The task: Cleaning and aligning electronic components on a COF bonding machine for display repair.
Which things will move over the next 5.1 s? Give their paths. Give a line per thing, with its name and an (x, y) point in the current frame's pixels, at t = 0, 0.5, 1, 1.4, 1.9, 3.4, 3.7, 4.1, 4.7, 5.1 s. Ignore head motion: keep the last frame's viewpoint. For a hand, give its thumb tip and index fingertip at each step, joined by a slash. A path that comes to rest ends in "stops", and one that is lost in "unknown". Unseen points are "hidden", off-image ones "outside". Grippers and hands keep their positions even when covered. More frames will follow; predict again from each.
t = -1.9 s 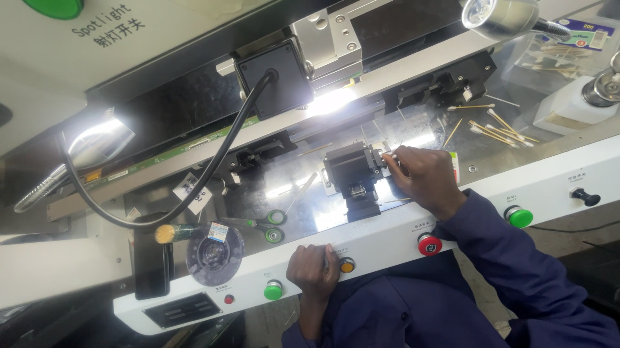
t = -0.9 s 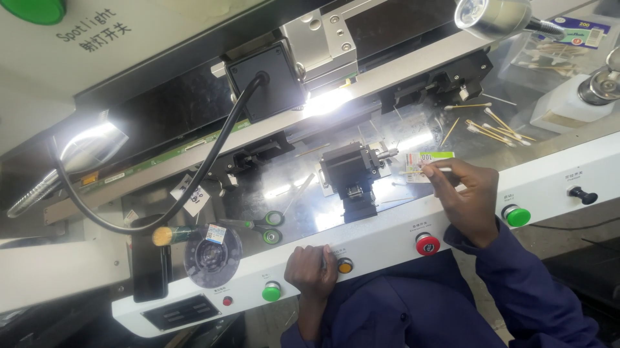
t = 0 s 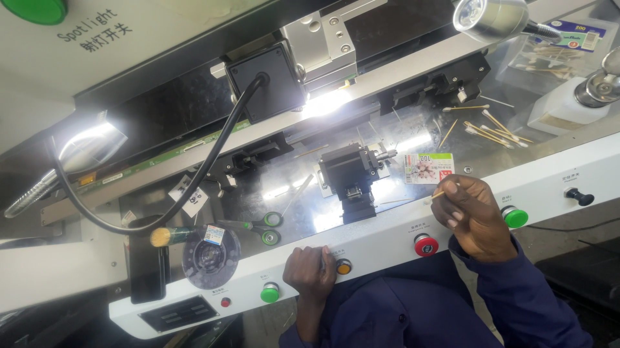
wooden cotton swab: (441, 193) (405, 195) (403, 210) (404, 209) (404, 205) (427, 180) stops
left hand: (323, 246)/(323, 261) (323, 246)/(323, 262) (321, 245)/(322, 262) (321, 245)/(321, 262) (322, 245)/(322, 261) (344, 268)/(336, 268) (343, 268)/(336, 263) (340, 273)/(334, 266) stops
right hand: (446, 185)/(438, 200) (413, 193)/(406, 192) (413, 208)/(404, 210) (415, 206)/(406, 207) (413, 203)/(406, 203) (425, 181)/(419, 174) stops

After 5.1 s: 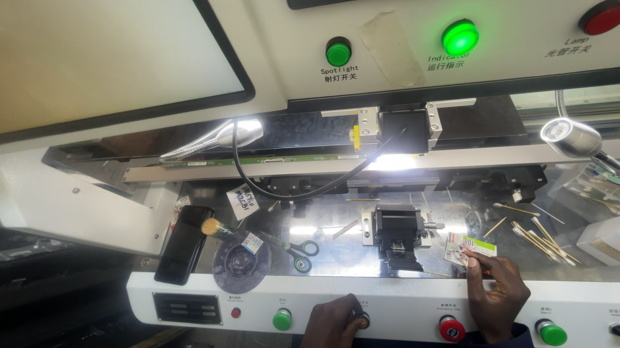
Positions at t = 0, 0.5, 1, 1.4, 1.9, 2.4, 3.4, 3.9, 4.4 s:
wooden cotton swab: (473, 255) (471, 255) (472, 220) (485, 245) hidden hidden hidden hidden hidden
black microscope camera with cable: (404, 130) (404, 130) (404, 130) (404, 130) (404, 130) (399, 132) stops
right hand: (476, 260)/(471, 251) (473, 258)/(468, 250) (485, 229)/(469, 216) (503, 251)/(484, 241) (468, 117)/(453, 117) (464, 115)/(444, 111) (459, 119)/(441, 111) (423, 148)/(429, 155) (416, 147)/(413, 147)

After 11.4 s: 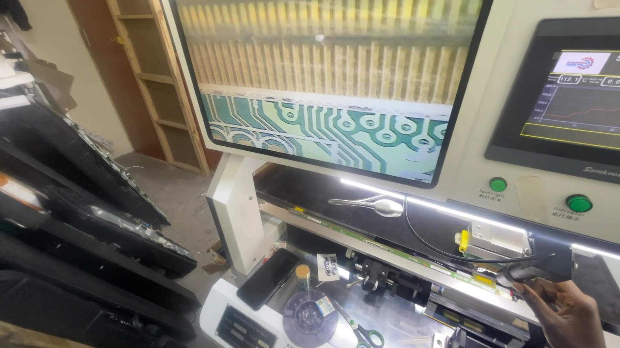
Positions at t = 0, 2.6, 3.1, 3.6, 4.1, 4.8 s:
black microscope camera with cable: (550, 263) (561, 266) (562, 266) (562, 266) (535, 271) (535, 271)
right hand: (518, 292)/(528, 275) (530, 296)/(539, 279) (529, 296)/(540, 286) (530, 296)/(539, 282) (536, 309)/(568, 320) outside/(561, 337)

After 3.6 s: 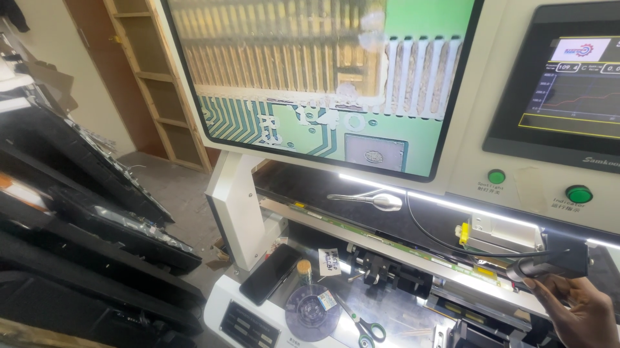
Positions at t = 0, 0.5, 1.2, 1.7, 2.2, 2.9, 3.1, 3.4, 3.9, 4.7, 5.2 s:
black microscope camera with cable: (564, 257) (536, 262) stops
black display panel with green circuit strip: (430, 223) (430, 223) (430, 223) (424, 236) (403, 248) (419, 232) (411, 232) (411, 229) (412, 231) (418, 232) (425, 235)
right hand: (531, 288)/(541, 273) (536, 301)/(570, 311) (567, 344)/(563, 328) (619, 298)/outside (586, 326)/(589, 315) outside (615, 306)/outside outside outside outside outside

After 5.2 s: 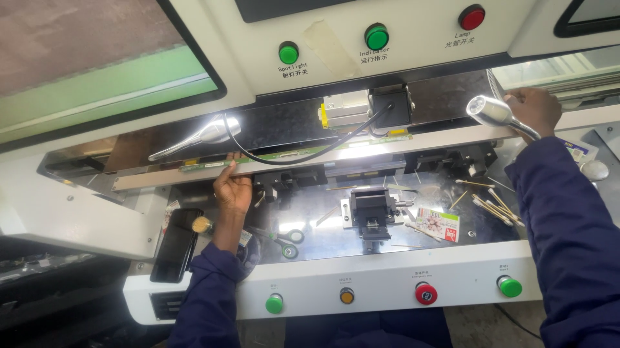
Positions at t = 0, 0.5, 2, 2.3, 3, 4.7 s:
black display panel with green circuit strip: (305, 125) (324, 134) (318, 128) (315, 128) (341, 131) (325, 131)
right hand: (506, 96)/(508, 99) (519, 97)/(521, 92) unknown

